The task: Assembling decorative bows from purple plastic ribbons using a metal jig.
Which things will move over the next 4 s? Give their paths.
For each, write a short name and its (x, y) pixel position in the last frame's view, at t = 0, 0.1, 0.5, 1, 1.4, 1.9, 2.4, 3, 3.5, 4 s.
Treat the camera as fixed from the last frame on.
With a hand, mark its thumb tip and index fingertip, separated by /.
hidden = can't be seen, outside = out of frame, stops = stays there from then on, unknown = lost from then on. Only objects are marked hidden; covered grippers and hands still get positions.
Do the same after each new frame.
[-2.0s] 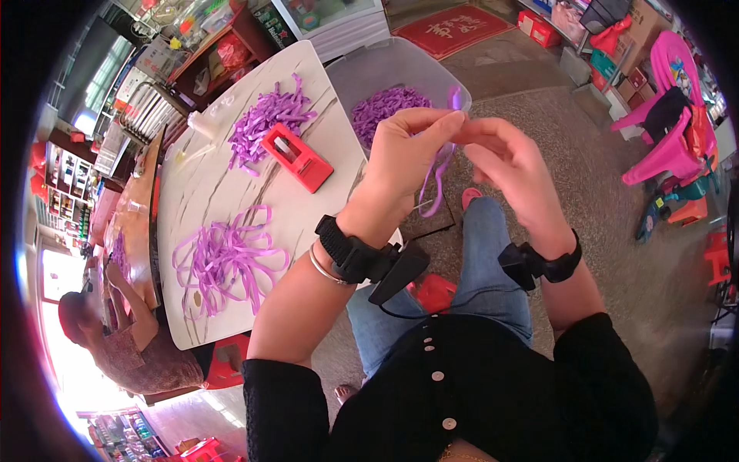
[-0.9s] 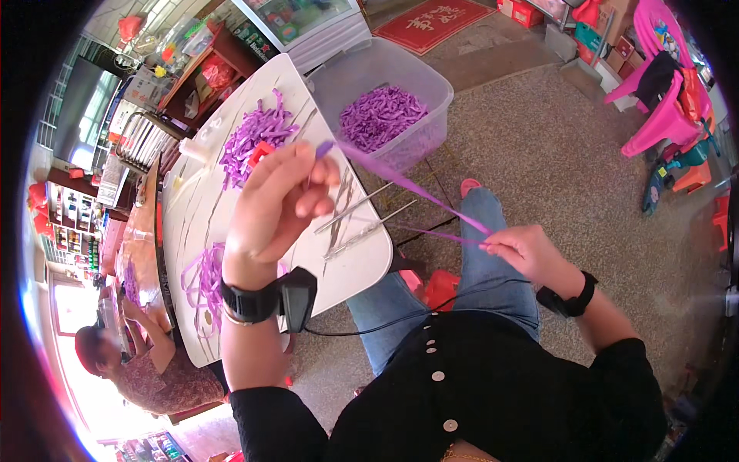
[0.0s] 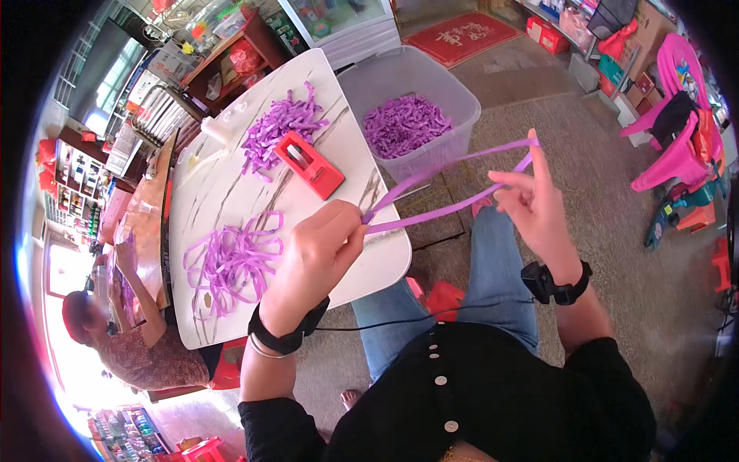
purple ribbon loop: (445, 191) (449, 183) (431, 199) (416, 208) (415, 204) (416, 209) (414, 209) (419, 221) (431, 249) (444, 250)
left hand: (358, 233)/(354, 230) (364, 235)/(361, 230) (380, 249)/(386, 234) (379, 247)/(386, 233) (382, 238)/(382, 230) (395, 214)/(400, 235) (393, 225)/(392, 224) (398, 218)/(401, 241) (417, 247)/(410, 260) (437, 243)/(433, 256)
right hand: (506, 191)/(534, 135) (504, 194)/(535, 132) (470, 201)/(430, 151) (420, 191)/(396, 189) (415, 200)/(400, 184) (427, 197)/(420, 163) (422, 206)/(412, 189) (456, 190)/(431, 190) (458, 226)/(441, 252) (457, 240)/(466, 253)

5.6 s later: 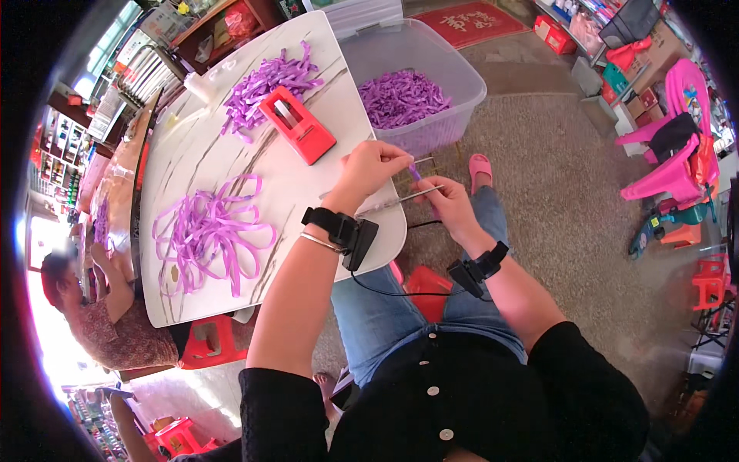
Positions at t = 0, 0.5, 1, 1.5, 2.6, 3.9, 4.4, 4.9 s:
purple ribbon loop: (415, 173) (422, 206) (444, 244) (446, 250) (465, 235) (423, 197) (433, 219) (433, 211)
right hand: (423, 184)/(413, 187) (441, 239)/(431, 245) (476, 338)/(472, 336) (478, 350)/(471, 344) (531, 337)/(515, 323) (424, 218)/(419, 226) (460, 275)/(450, 285) (455, 254)/(442, 267)

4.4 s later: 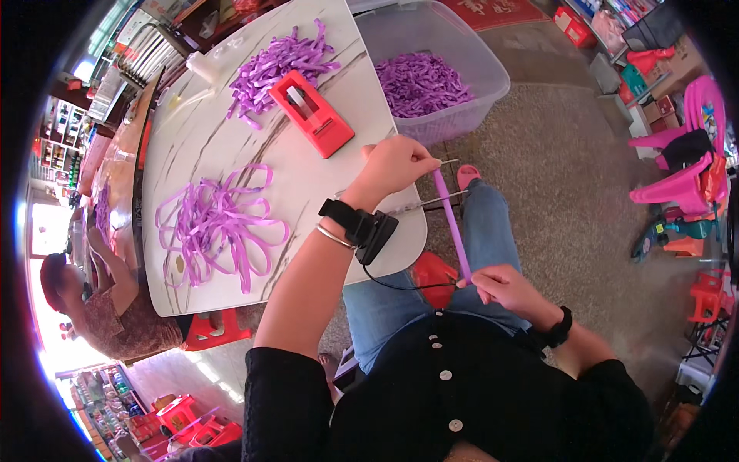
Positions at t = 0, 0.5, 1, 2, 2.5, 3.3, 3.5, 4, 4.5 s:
purple ribbon loop: (451, 222) (454, 218) (454, 224) (444, 167) (436, 166) (437, 184) stops
left hand: (435, 167)/(425, 169) (437, 168)/(426, 171) (436, 168)/(428, 170) (429, 160)/(421, 167) (425, 154)/(418, 161) (436, 166)/(425, 170) stops
right hand: (474, 280)/(463, 288) (476, 269)/(462, 279) (471, 287)/(461, 293) (450, 139)/(430, 140) (425, 125)/(414, 131) (445, 201)/(439, 207) stops

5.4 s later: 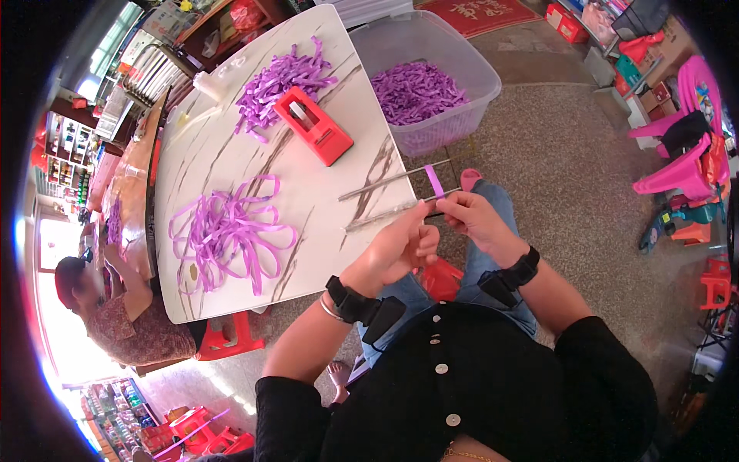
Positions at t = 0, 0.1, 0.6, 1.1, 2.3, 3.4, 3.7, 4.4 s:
piece of clear tape: hidden hidden hidden hidden hidden (345, 140) (380, 139) (439, 183)
left hand: (423, 203)/(442, 219) (416, 200)/(442, 211) (408, 209)/(432, 206) (425, 215)/(449, 200) (438, 221)/(445, 202) (430, 225)/(429, 214) (430, 228)/(426, 220) (428, 227)/(448, 200)
right hand: (441, 203)/(444, 210) (441, 202)/(444, 211) (463, 213)/(464, 213) (427, 456)/outside (315, 115)/(324, 120) (350, 143)/(362, 139) (375, 132)/(384, 138) (435, 181)/(448, 180)

